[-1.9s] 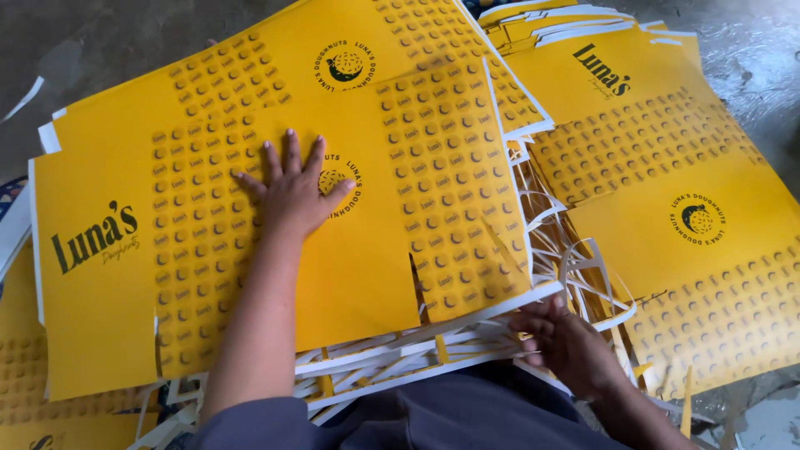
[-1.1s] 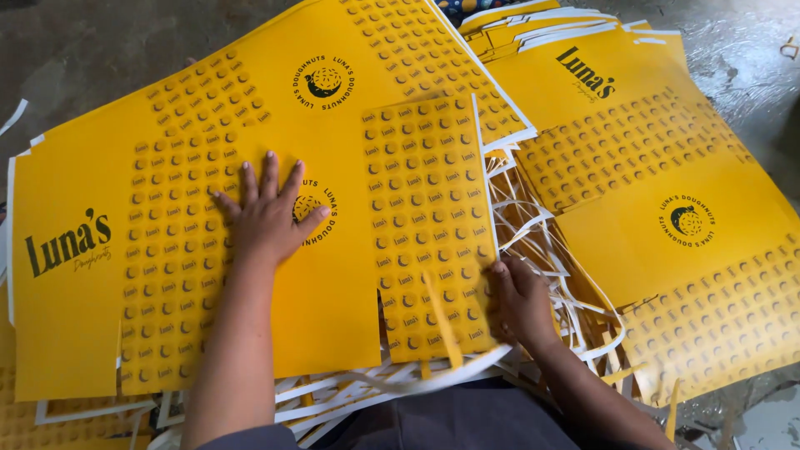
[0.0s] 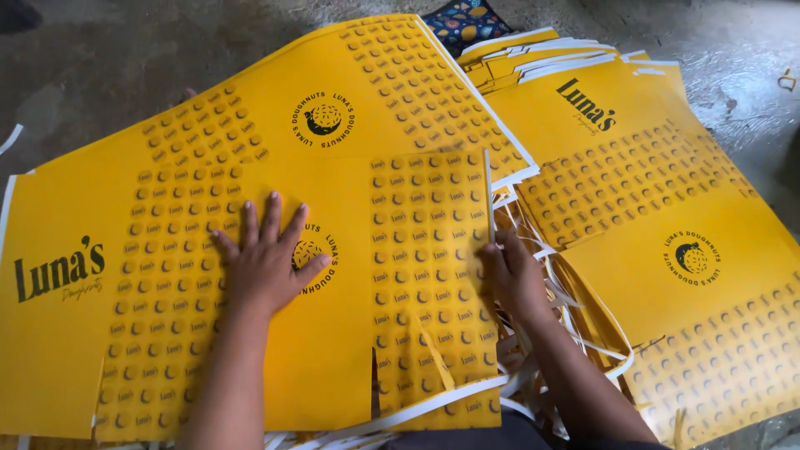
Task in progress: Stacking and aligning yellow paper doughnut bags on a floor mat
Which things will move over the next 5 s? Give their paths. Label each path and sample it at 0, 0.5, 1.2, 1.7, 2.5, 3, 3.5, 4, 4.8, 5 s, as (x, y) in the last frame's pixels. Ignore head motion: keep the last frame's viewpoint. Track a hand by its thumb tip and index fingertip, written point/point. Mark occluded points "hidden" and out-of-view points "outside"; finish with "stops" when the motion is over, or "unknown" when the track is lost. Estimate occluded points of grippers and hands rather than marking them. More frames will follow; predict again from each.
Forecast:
yellow printed doughnut packaging sheet: (248, 294) (250, 293) (252, 290) (250, 293) (230, 265) (279, 207) (626, 218) (703, 244) (538, 206) (538, 206)
left hand: (326, 251)/(302, 207) (329, 255)/(304, 208) (330, 255)/(306, 209) (328, 251)/(304, 207) (405, 326)/(353, 257) (389, 339)/(404, 308) (545, 309)/(571, 303) (514, 319)/(531, 303) (353, 389)/(352, 359) (258, 360)/(242, 334)
right hand: (481, 248)/(478, 242) (495, 192)/(489, 195) (497, 167)/(494, 179) (529, 183)/(567, 166) (546, 287)/(508, 280) (559, 222)/(562, 223) (681, 421)/(683, 419) (676, 433)/(670, 431) unknown

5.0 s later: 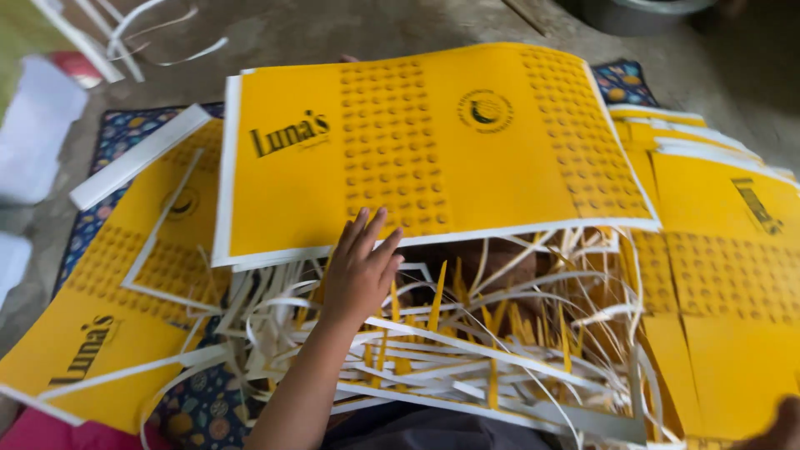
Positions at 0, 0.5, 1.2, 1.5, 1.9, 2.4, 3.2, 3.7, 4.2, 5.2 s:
yellow printed doughnut packaging sheet: (440, 144) (440, 144) (440, 144) (440, 144) (418, 130) (452, 143) (467, 167) (436, 159) (428, 157) (425, 162)
white paper trim strip: hidden hidden hidden hidden hidden hidden (277, 279) (269, 300) (278, 292) (276, 298)
left hand: (402, 257)/(401, 231) (332, 256)/(331, 221) (321, 261)/(337, 227) (319, 262)/(336, 230) (301, 227)/(324, 202) (284, 295)/(272, 272) (262, 289)/(233, 274) (300, 337)/(263, 306) (206, 240)/(210, 235) (263, 283)/(250, 272)
right hand: (746, 375)/(748, 379) (480, 258)/(465, 227) (504, 257)/(471, 229) (527, 272)/(474, 222) (512, 196)/(476, 189) (563, 187)/(541, 183) (416, 199)/(405, 180) (361, 243)/(340, 207) stops

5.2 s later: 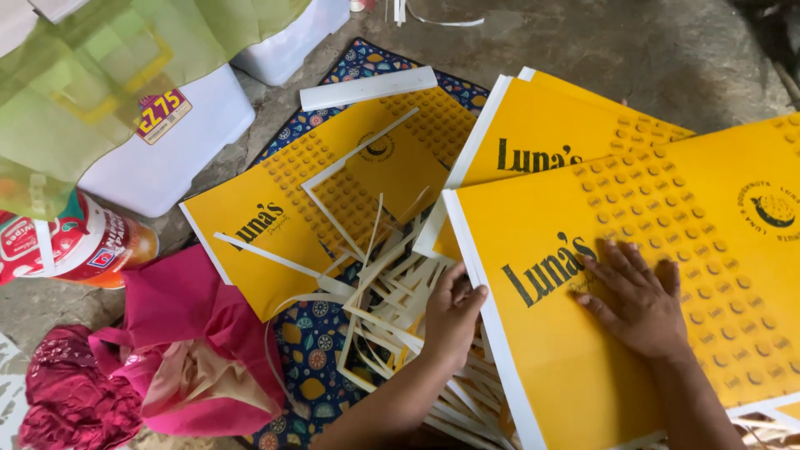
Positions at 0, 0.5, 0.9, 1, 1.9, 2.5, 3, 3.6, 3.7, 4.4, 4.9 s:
yellow printed doughnut packaging sheet: (706, 262) (721, 272) (724, 273) (724, 271) (736, 282) (755, 283) (768, 298) (762, 308) (722, 293) (733, 296) (733, 295)
white paper trim strip: (488, 306) (471, 309) (490, 323) (490, 320) (469, 337) (499, 309) (478, 296) (538, 309) (540, 297) (540, 297) (518, 311)
left hand: (483, 286)/(461, 261) (470, 292)/(463, 289) (516, 367)/(505, 352) (514, 370)/(504, 356) (498, 367)/(488, 348) (535, 423)/(510, 370) (519, 411)/(502, 368) (604, 390)/(605, 368) (645, 396)/(651, 375) (673, 314)/(672, 271) (678, 308)/(669, 261)
right hand: (582, 299)/(584, 254) (586, 296)/(590, 254) (588, 295)/(592, 253) (588, 295)/(592, 253) (597, 290)/(604, 252) (602, 274)/(613, 242) (609, 265)/(624, 239) (657, 434)/(630, 431) (651, 433)/(622, 434) (635, 406)/(616, 413) (637, 415)/(624, 426)

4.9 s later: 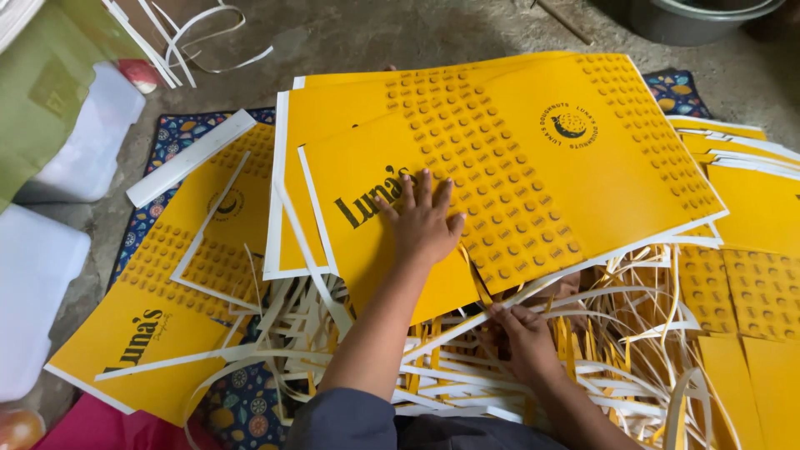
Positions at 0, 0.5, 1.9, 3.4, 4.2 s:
yellow printed doughnut packaging sheet: (515, 175) (509, 208) (460, 236) (431, 241) (437, 235)
left hand: (463, 209)/(449, 176) (435, 238)/(429, 201) (477, 225)/(461, 181) (563, 246)/(554, 198) (558, 256)/(555, 208)
right hand: (495, 306)/(490, 319) (559, 316)/(545, 309) (596, 365)/(575, 369) (647, 427)/(636, 417) (633, 445)/outside

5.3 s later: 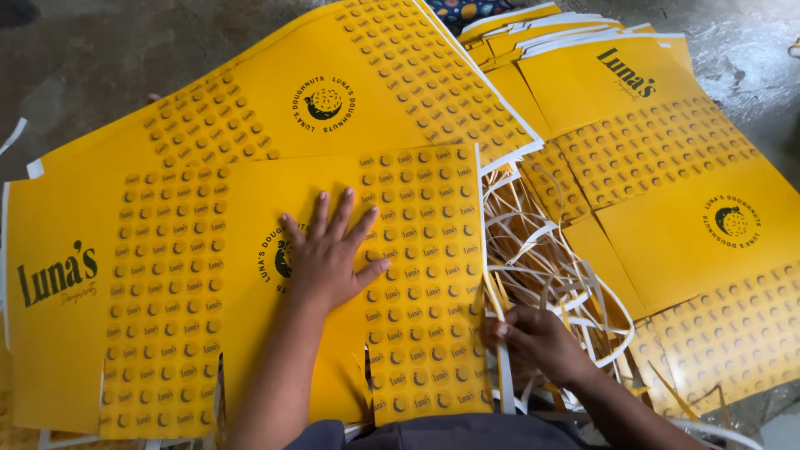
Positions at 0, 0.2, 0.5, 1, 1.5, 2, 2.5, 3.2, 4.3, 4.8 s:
yellow printed doughnut packaging sheet: (250, 290) (249, 296) (250, 298) (249, 300) (248, 299) (251, 279) (240, 232) (305, 151) (664, 182) (664, 182)
left hand: (388, 260)/(375, 207) (389, 259)/(374, 209) (388, 259)/(372, 209) (388, 261)/(374, 211) (388, 262)/(373, 213) (381, 226)/(360, 181) (399, 181)/(382, 143) (389, 279)/(398, 251) (623, 289)/(628, 251) (527, 274)/(536, 220)
right hand: (497, 328)/(493, 331) (486, 275)/(484, 290) (472, 253)/(482, 272) (491, 262)/(497, 271) (473, 213)/(484, 223) (472, 260)/(471, 231) (525, 279)/(511, 260) (560, 217)/(557, 222) (701, 367)/(781, 365) (617, 305)/(623, 267)

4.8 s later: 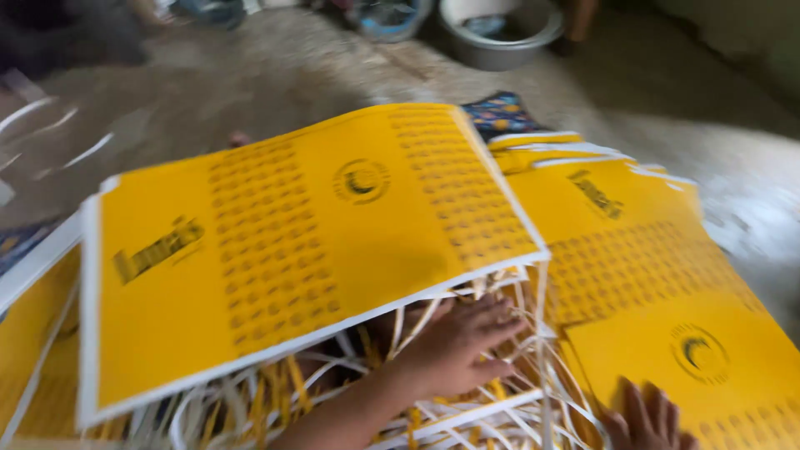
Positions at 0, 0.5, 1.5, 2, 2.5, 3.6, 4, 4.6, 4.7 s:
yellow printed doughnut packaging sheet: (315, 225) (315, 225) (315, 225) (315, 225) (284, 226) (284, 244) (302, 233) (323, 222) (323, 222)
left hand: (509, 372)/(525, 322) (220, 386)/(192, 344) (160, 398)/(164, 354) (151, 391)/(162, 362) (117, 376)/(99, 369) (50, 425)/(71, 413) (113, 411)/(129, 396) (177, 404)/(190, 381) (175, 394)/(184, 382)
right hand: (601, 427)/(611, 387) (511, 335)/(495, 296) (350, 327)/(322, 304) (327, 345)/(315, 309) (282, 330)/(272, 321) (387, 293)/(380, 283) (417, 280)/(402, 268) (430, 282)/(415, 271) (430, 279)/(417, 271)

